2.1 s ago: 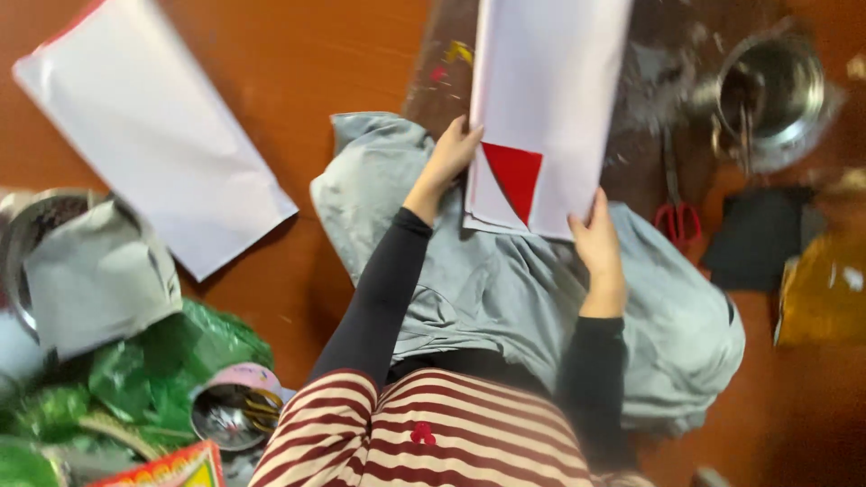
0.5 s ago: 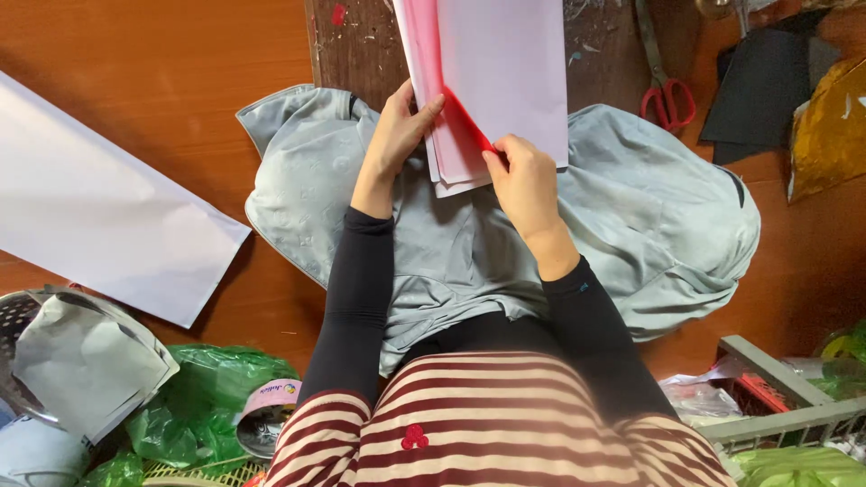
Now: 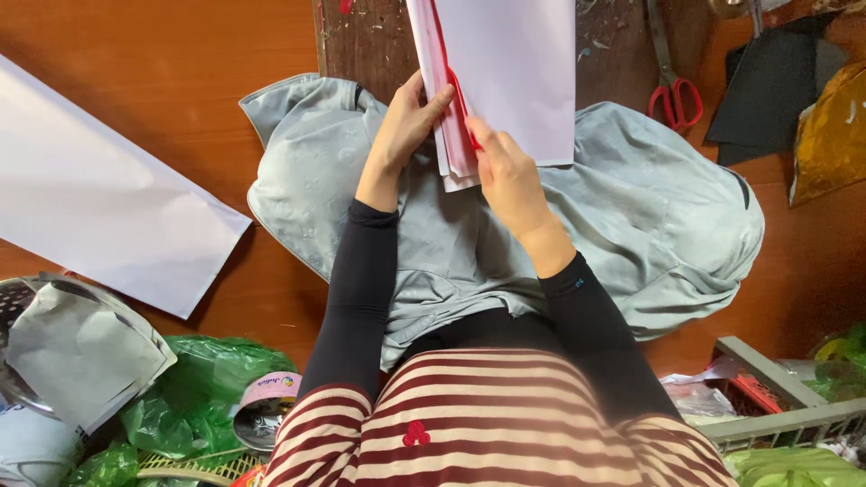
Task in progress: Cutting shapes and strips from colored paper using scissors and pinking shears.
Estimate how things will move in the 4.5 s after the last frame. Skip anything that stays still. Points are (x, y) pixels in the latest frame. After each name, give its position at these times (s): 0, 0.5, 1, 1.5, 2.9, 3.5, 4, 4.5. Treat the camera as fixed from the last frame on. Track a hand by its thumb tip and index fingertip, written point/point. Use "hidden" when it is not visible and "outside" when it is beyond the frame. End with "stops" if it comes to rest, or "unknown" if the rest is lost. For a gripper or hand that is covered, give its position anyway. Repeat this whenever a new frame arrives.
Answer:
folded red-and-white paper sheets: (503, 61) (500, 64) (506, 66) (493, 26) (476, 12) outside outside outside
folded stack of white-backed paper: hidden hidden hidden hidden hidden (355, 11) outside (338, 11)
left hand: (452, 85)/(452, 81) (448, 85)/(449, 81) (451, 88)/(451, 79) (449, 103)/(444, 91) (437, 109)/(427, 82) (350, 95)/(331, 53) (340, 86)/(329, 53) (357, 187)/(302, 133)
right hand: (481, 152)/(481, 121) (468, 165)/(472, 157) (475, 160)/(469, 132) (466, 165)/(490, 174) (533, 132)/(543, 138) (628, 66)/(644, 55) (475, 73)/(475, 69) (478, 58)/(463, 23)

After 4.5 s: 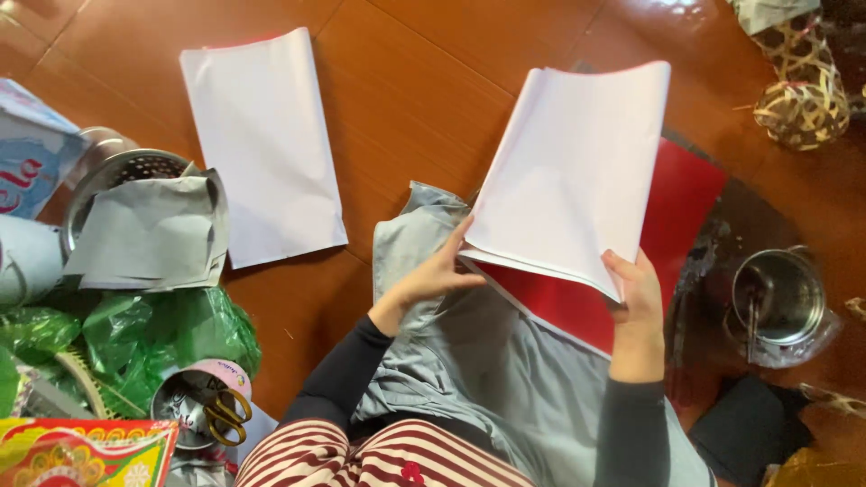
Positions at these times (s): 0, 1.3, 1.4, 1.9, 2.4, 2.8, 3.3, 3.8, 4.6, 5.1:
folded red-and-white paper sheets: (656, 243) (626, 210) (628, 223) (626, 254) (642, 253) (606, 224) (611, 216) (560, 209) (760, 230) (719, 253)
folded stack of white-backed paper: (571, 176) outside outside outside outside stops
left hand: (478, 265)/(471, 212) (458, 226)/(484, 207) (453, 230)/(479, 211) (449, 245)/(480, 227) (479, 255)/(511, 234) (474, 268)/(498, 243) (487, 280)/(502, 247) (488, 233)/(482, 210) (603, 239)/(627, 219) (606, 239)/(606, 238)

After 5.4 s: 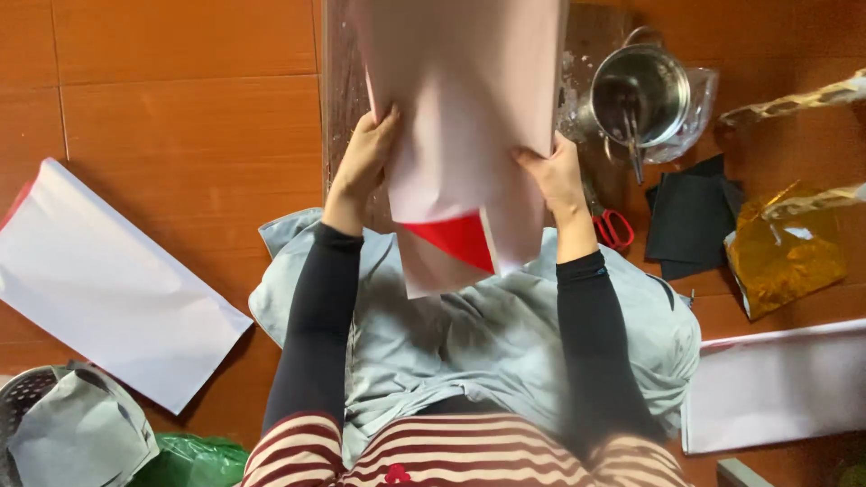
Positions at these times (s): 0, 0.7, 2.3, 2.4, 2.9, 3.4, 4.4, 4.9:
folded red-and-white paper sheets: (463, 122) (471, 163) (453, 116) (453, 116) (453, 116) (453, 116) (448, 118) (447, 99)
left hand: (401, 112)/(410, 126) (410, 131)/(416, 132) (414, 147)/(396, 113) (413, 149)/(395, 117) (413, 151)/(393, 122) (413, 157)/(394, 125) (409, 123)/(389, 90) (409, 127)/(387, 91)
right hand: (512, 153)/(514, 135) (439, 244)/(432, 215) (476, 188)/(487, 133) (478, 235)/(480, 193) (383, 111)/(380, 84) (378, 74)/(388, 82) (516, 137)/(522, 127) (504, 97)/(497, 94)

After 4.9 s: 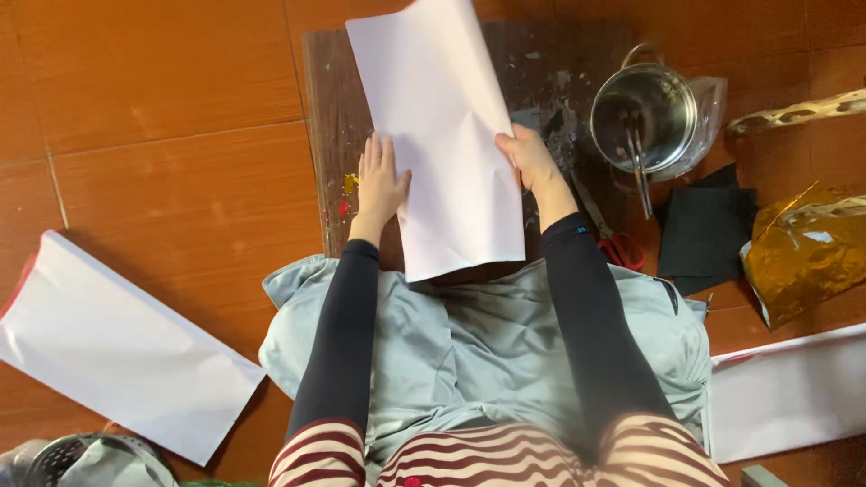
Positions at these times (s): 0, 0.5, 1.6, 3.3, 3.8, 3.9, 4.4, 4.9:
folded red-and-white paper sheets: (440, 142) (448, 187) (454, 209) (533, 224) stops
red-handled scissors: (608, 235) (608, 235) (536, 209) (548, 189) stops
left hand: (405, 169)/(381, 137) (364, 239)/(348, 215) (356, 251)/(338, 216) unknown
right hand: (497, 134)/(490, 130) (460, 234)/(449, 228) (524, 220)/(534, 191) outside outside outside outside outside/(776, 483)

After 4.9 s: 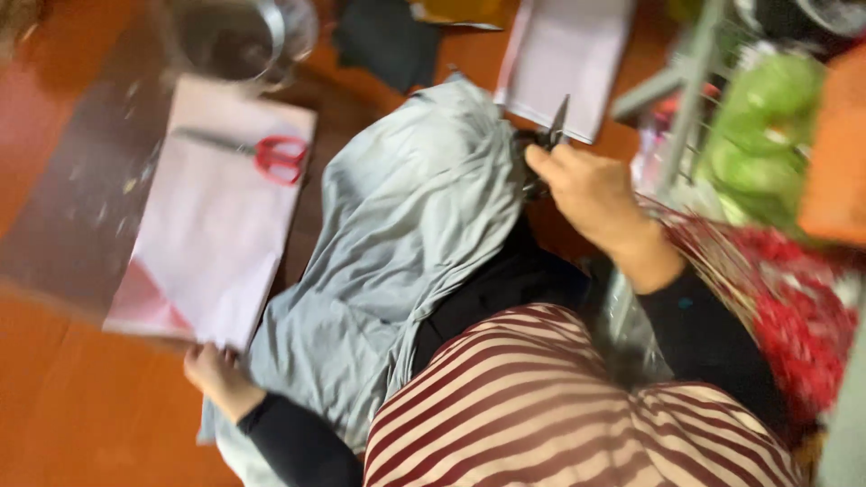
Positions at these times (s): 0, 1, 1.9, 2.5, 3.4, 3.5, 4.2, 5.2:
folded red-and-white paper sheets: (216, 216) (152, 242) (140, 254) (133, 256) (146, 266) (140, 266) (141, 259) (158, 235)
black-handled pinking shears: (548, 146) (394, 205) (234, 336) (219, 335) (229, 342) (221, 337) (173, 318) (262, 288)
paper strip with one zigzag edge: hidden hidden hidden hidden hidden hidden (191, 320) (136, 408)
left hand: (212, 340)/(205, 334) (218, 324)/(202, 320) (211, 331)/(185, 332) (209, 333)/(180, 335) (150, 340)/(174, 347) (146, 343)/(171, 349) (144, 343)/(174, 345) (112, 411)/(112, 424)
right hand: (560, 168)/(540, 155) (398, 234)/(403, 223) (235, 351)/(261, 347) (224, 354)/(239, 350) (229, 363)/(239, 352) (223, 355)/(236, 346) (184, 337)/(204, 329) (269, 310)/(251, 286)

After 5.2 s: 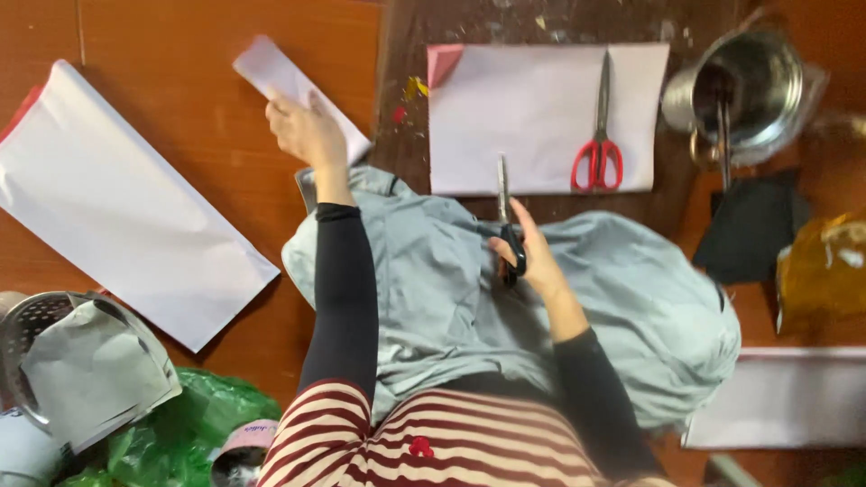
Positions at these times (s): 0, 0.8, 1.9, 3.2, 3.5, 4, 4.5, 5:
folded red-and-white paper sheets: (544, 119) (554, 112) (547, 103) (551, 97) (552, 103) (552, 103) (552, 103) (553, 128)
black-handled pinking shears: (506, 223) (486, 218) (469, 197) (466, 99) (462, 102) (474, 143) (503, 264) (506, 245)
paper strip with one zigzag edge: (302, 101) (279, 102) stops
paper strip with two zigzag edges: hidden hidden hidden (441, 103) (440, 99) (304, 78) (286, 102) (286, 102)
left hand: (313, 91)/(294, 92) (463, 173)/(454, 155) (451, 155)/(422, 107) (450, 153)/(422, 102) (449, 151)/(417, 101) (351, 111)/(292, 83) (430, 151)/(423, 151) (479, 179)/(466, 167)
right hand: (490, 239)/(498, 208) (486, 227)/(482, 200) (456, 207)/(467, 168) (445, 113)/(459, 77) (441, 115)/(462, 77) (464, 164)/(474, 119) (521, 270)/(514, 239) (507, 258)/(507, 226)

